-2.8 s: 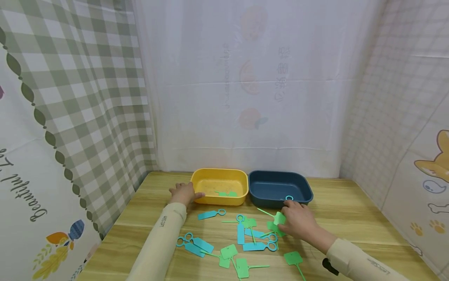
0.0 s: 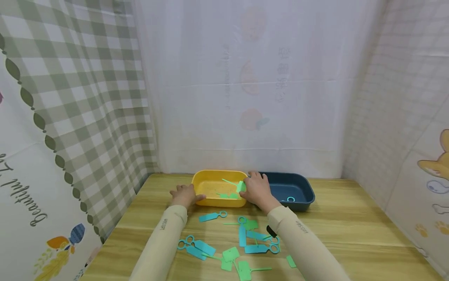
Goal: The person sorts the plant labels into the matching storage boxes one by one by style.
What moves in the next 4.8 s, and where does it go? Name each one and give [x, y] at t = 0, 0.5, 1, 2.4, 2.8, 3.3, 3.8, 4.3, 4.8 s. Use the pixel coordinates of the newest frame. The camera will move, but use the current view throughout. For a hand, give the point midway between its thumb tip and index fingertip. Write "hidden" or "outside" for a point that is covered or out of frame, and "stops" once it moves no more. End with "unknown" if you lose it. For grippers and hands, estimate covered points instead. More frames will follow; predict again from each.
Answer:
green T-shaped plant label: [240, 187] [235, 186] [233, 196] stops
green T-shaped plant label: [291, 261] [291, 261] [291, 261] [291, 261] [291, 261] [291, 261] [294, 257] [304, 252] [296, 235]
right hand: [247, 188] [242, 190] [240, 186] [268, 199] [276, 217] [293, 257] [298, 256] [303, 250] [302, 240]

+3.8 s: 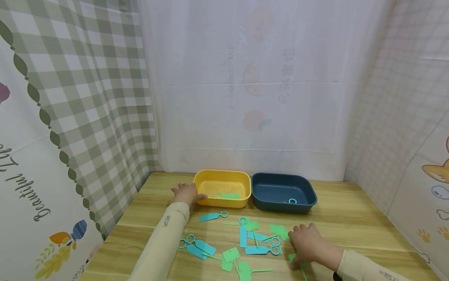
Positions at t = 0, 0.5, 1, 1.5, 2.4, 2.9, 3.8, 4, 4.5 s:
green T-shaped plant label: [295, 259] [305, 254] [298, 237] [299, 237] [298, 237] [277, 215] [231, 179] [231, 182] [234, 196]
right hand: [299, 258] [304, 252] [303, 242] [307, 244] [307, 242] [282, 219] [236, 181] [236, 184] [241, 187]

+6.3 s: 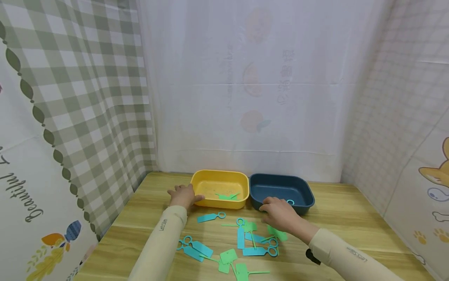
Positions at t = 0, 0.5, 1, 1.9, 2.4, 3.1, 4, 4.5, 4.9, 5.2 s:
blue ring-top plant label: [257, 251] [257, 251] [257, 251] [256, 252] [252, 243] [257, 219] [270, 191] [267, 200] stops
right hand: [265, 218] [275, 237] [265, 255] [263, 255] [262, 247] [267, 223] [280, 195] [277, 192] [288, 190] [299, 191]

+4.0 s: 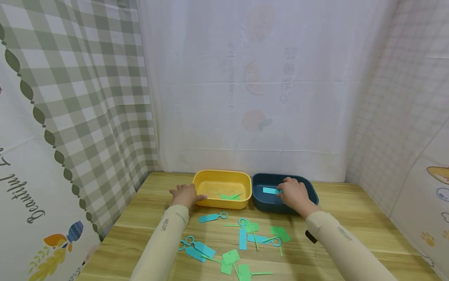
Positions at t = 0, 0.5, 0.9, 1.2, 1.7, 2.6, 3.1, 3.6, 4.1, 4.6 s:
blue ring-top plant label: [272, 190] [270, 200] stops
right hand: [283, 195] [280, 192] [291, 190] [303, 191] [313, 203] stops

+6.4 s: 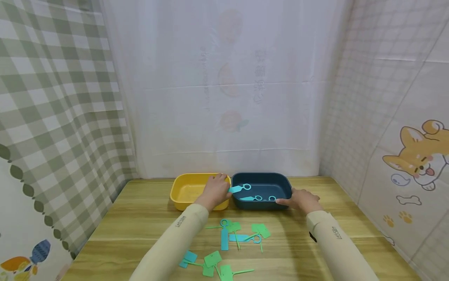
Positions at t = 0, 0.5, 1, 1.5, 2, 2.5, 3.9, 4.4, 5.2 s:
blue ring-top plant label: [238, 189] [248, 188] [255, 192] [250, 198] stops
blue ring-top plant label: [190, 256] [190, 256] [190, 256] [190, 256] [190, 256] [190, 256] [190, 256] [185, 252] [190, 243]
left hand: [233, 194] [244, 193] [251, 196] [243, 197] [232, 200] [222, 210] [180, 243] [179, 250] [181, 244]

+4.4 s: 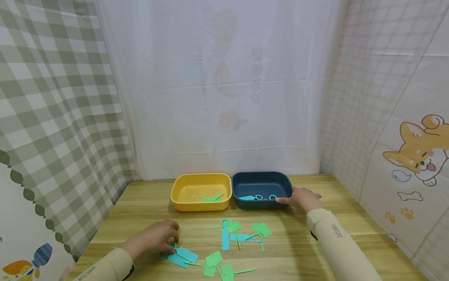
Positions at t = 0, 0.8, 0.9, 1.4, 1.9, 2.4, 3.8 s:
blue ring-top plant label: [184, 253] [189, 244] [190, 243] [194, 238] [193, 232] [198, 225] [240, 187]
left hand: [179, 251] [182, 245] [182, 244] [186, 239] [187, 239] [191, 231] [237, 192]

